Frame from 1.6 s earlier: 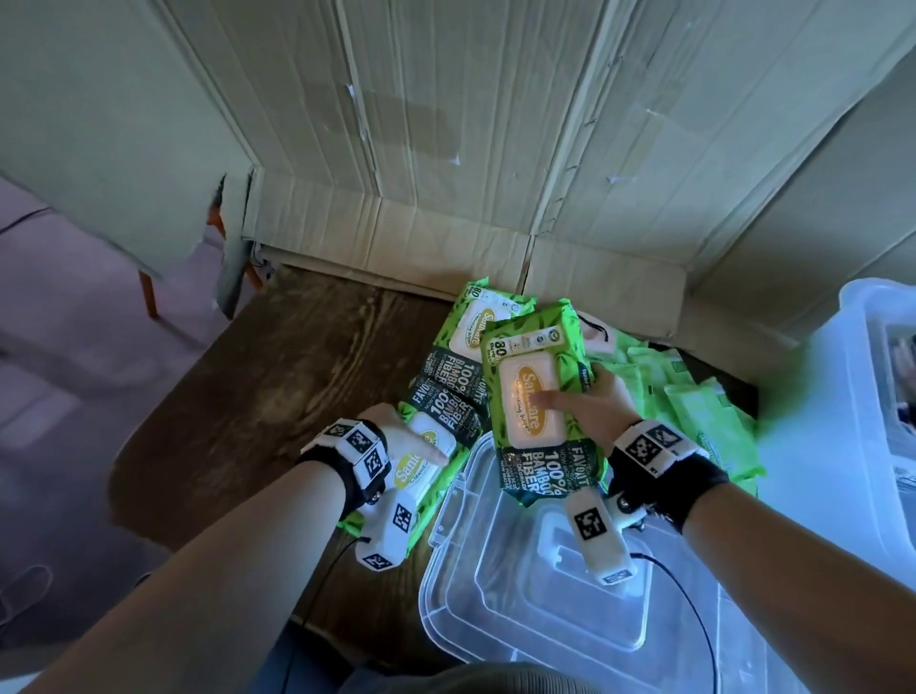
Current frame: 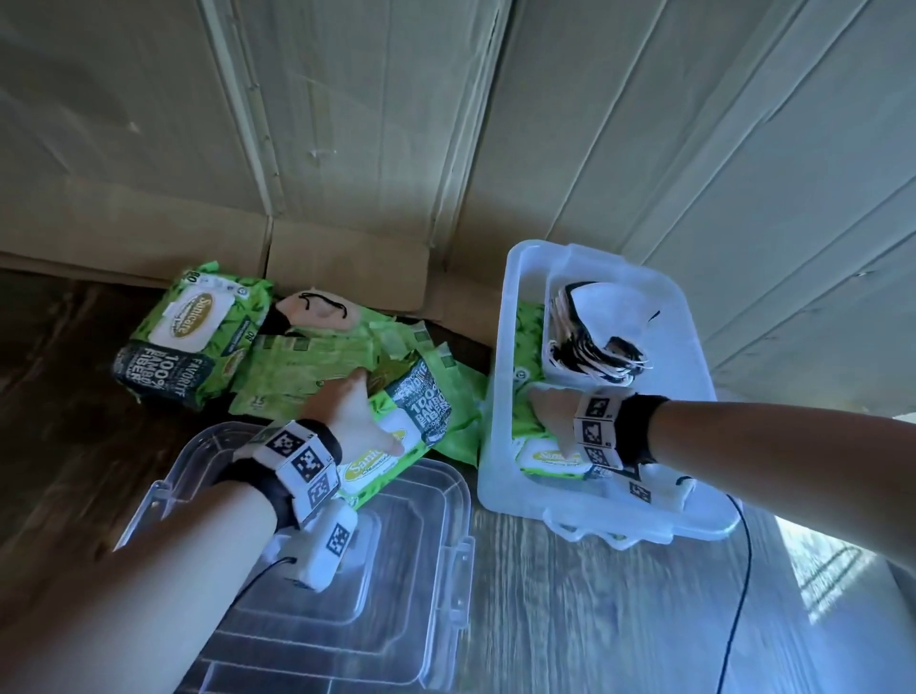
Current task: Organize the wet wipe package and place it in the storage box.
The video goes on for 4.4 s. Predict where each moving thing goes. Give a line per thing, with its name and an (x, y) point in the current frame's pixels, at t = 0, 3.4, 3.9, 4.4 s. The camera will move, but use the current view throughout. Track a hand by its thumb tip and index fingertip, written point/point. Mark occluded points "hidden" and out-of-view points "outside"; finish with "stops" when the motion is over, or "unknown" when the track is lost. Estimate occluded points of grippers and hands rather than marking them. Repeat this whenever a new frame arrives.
large green wipes pack with white lid: (389, 429) (555, 455) hidden hidden
right hand: (550, 428)/(540, 413) (558, 464)/(538, 396) unknown

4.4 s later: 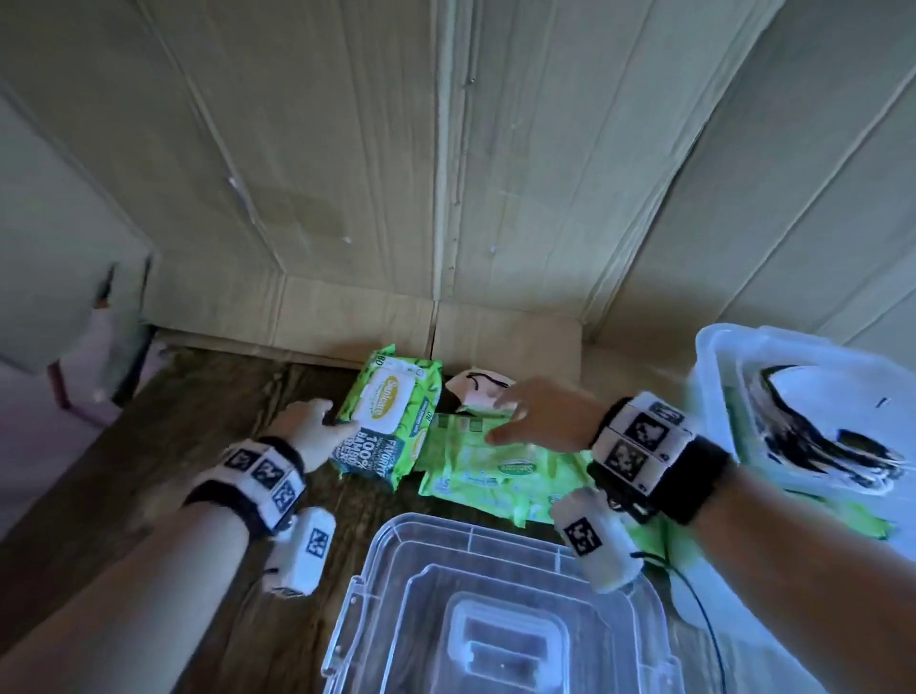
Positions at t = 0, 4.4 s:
left hand: (352, 426)/(320, 412) (433, 468)/(428, 454)
right hand: (485, 435)/(499, 406) (529, 460)/(528, 422)

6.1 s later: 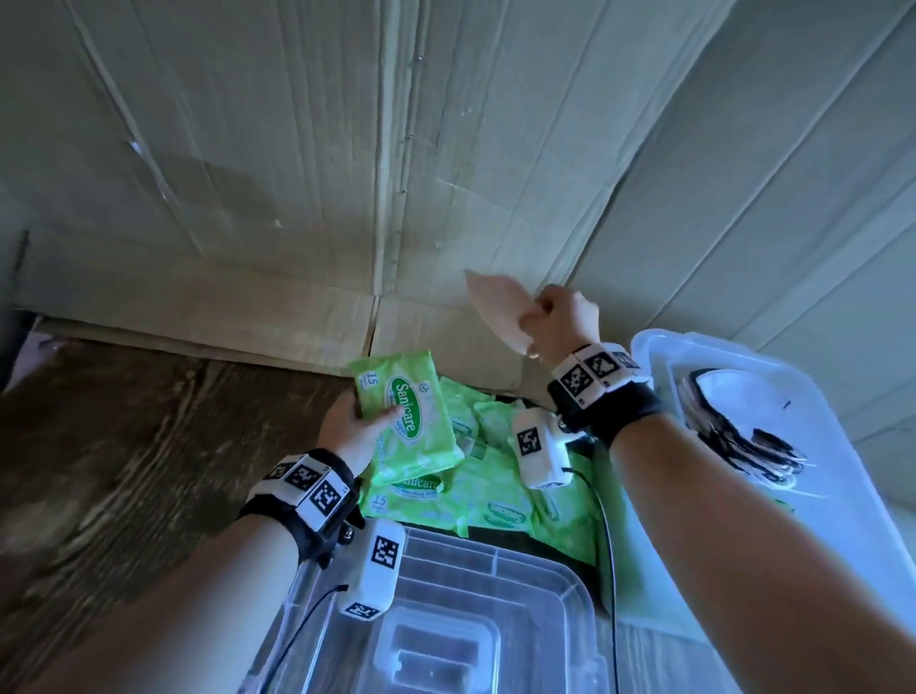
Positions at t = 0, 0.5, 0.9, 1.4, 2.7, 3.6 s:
pink face mask: (501, 308) (735, 404) (731, 399) (748, 406) stops
small green Sanicare wipes pack: (406, 415) (572, 452) (570, 453) (410, 437) (346, 483) (420, 492)
left hand: (407, 404)/(393, 402) (566, 436)/(543, 429) (561, 439)/(543, 435) (408, 428)/(389, 432) (360, 493)/(308, 413) (405, 508)/(333, 432)
right hand: (530, 316)/(528, 314) (776, 422)/(775, 425) (751, 417)/(741, 404) (520, 436)/(512, 439) (490, 520)/(481, 449) (436, 534)/(450, 443)

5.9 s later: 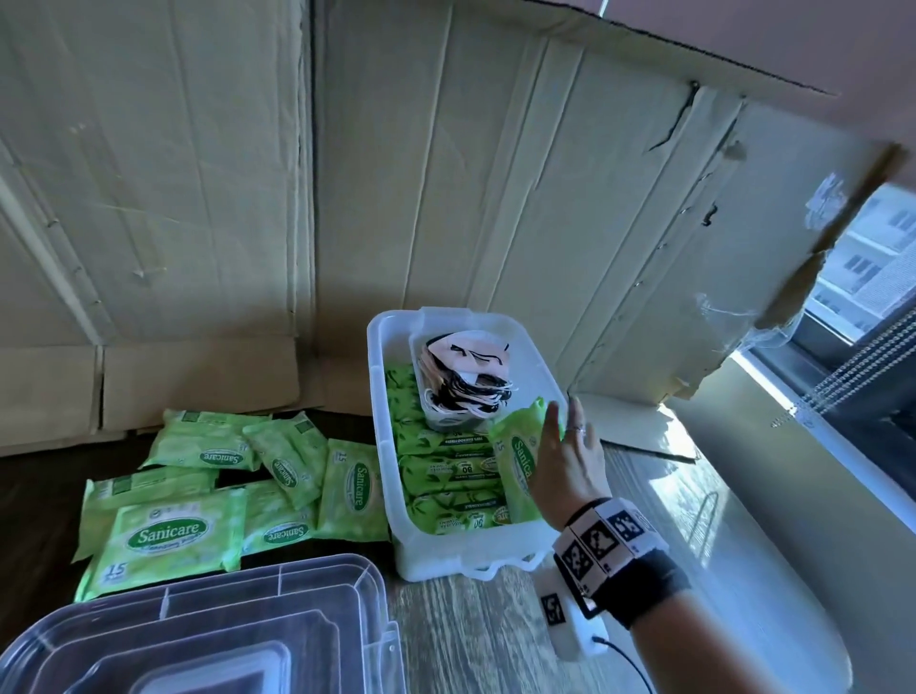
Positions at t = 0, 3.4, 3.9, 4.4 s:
pink face mask: (469, 353) (530, 325) (471, 354) hidden
right hand: (547, 469)/(555, 405) (527, 291)/(529, 296) (451, 342)/(454, 338) (248, 344)/(252, 331)

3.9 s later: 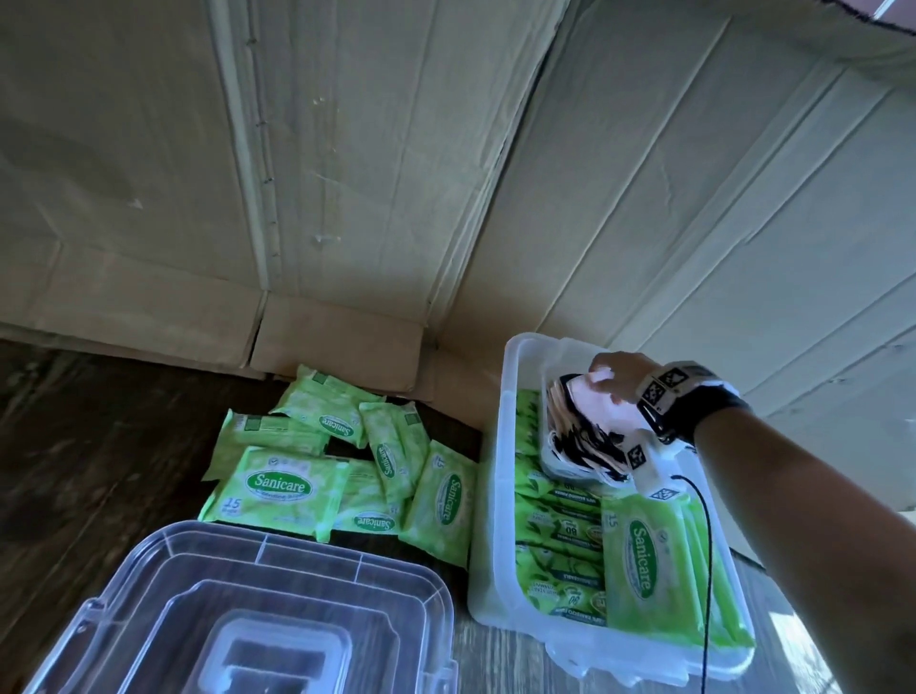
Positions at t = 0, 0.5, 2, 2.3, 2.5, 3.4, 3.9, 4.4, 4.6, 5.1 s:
small green Sanicare wipes pack: (276, 491) (276, 491) (172, 414) (133, 408) (96, 416) (148, 399) (210, 398) (246, 399) (239, 393) (215, 385)
small green Sanicare wipes pack: (329, 405) (329, 405) (274, 371) (203, 395) (172, 411) (203, 414) (220, 415) (253, 417) (249, 412) (225, 402)
small green Sanicare wipes pack: (366, 502) (366, 502) (366, 502) (366, 502) (263, 450) (220, 399) (221, 432) (254, 437) (251, 434) (228, 423)
right hand: (587, 385)/(589, 381) (402, 339)/(407, 327) (280, 406)/(278, 372) (280, 418)/(263, 400) (273, 494)/(263, 411) (212, 402)/(225, 378) (248, 445)/(238, 379) (275, 459)/(300, 382) (269, 460)/(290, 387) (261, 424)/(261, 385)

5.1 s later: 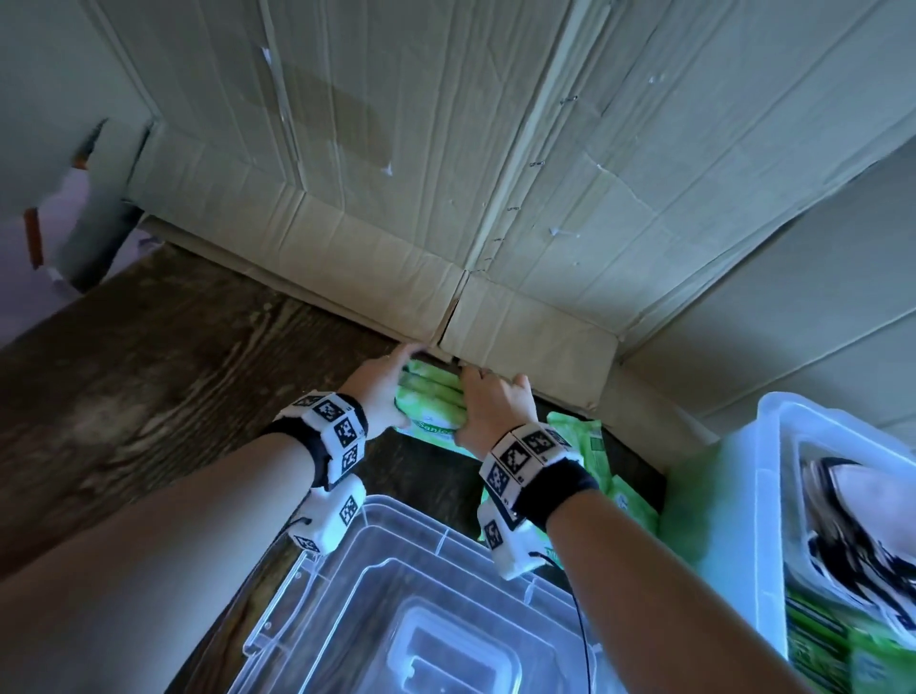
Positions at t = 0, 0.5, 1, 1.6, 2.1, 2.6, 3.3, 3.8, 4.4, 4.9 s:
small green Sanicare wipes pack: (434, 375) outside outside hidden hidden hidden hidden hidden hidden hidden
small green Sanicare wipes pack: (432, 389) outside outside hidden hidden hidden hidden hidden hidden hidden
small green Sanicare wipes pack: (431, 411) outside outside (906, 687) (895, 687) outside outside stops
small green Sanicare wipes pack: (506, 493) (506, 493) (506, 493) (506, 493) (506, 493) (506, 493) (510, 499) (512, 503) (544, 439) (480, 425)
left hand: (410, 431)/(427, 346) (886, 576)/(850, 404) outside outside/(858, 651) outside/(842, 667) outside (884, 662)/(869, 638) (496, 501)/(482, 496) (507, 394)/(506, 389) (475, 431)/(492, 407)
right hand: (460, 420)/(463, 377) (898, 572)/outside outside outside outside outside outside (549, 551)/(548, 507) (545, 440)/(563, 427) (540, 476)/(584, 434)

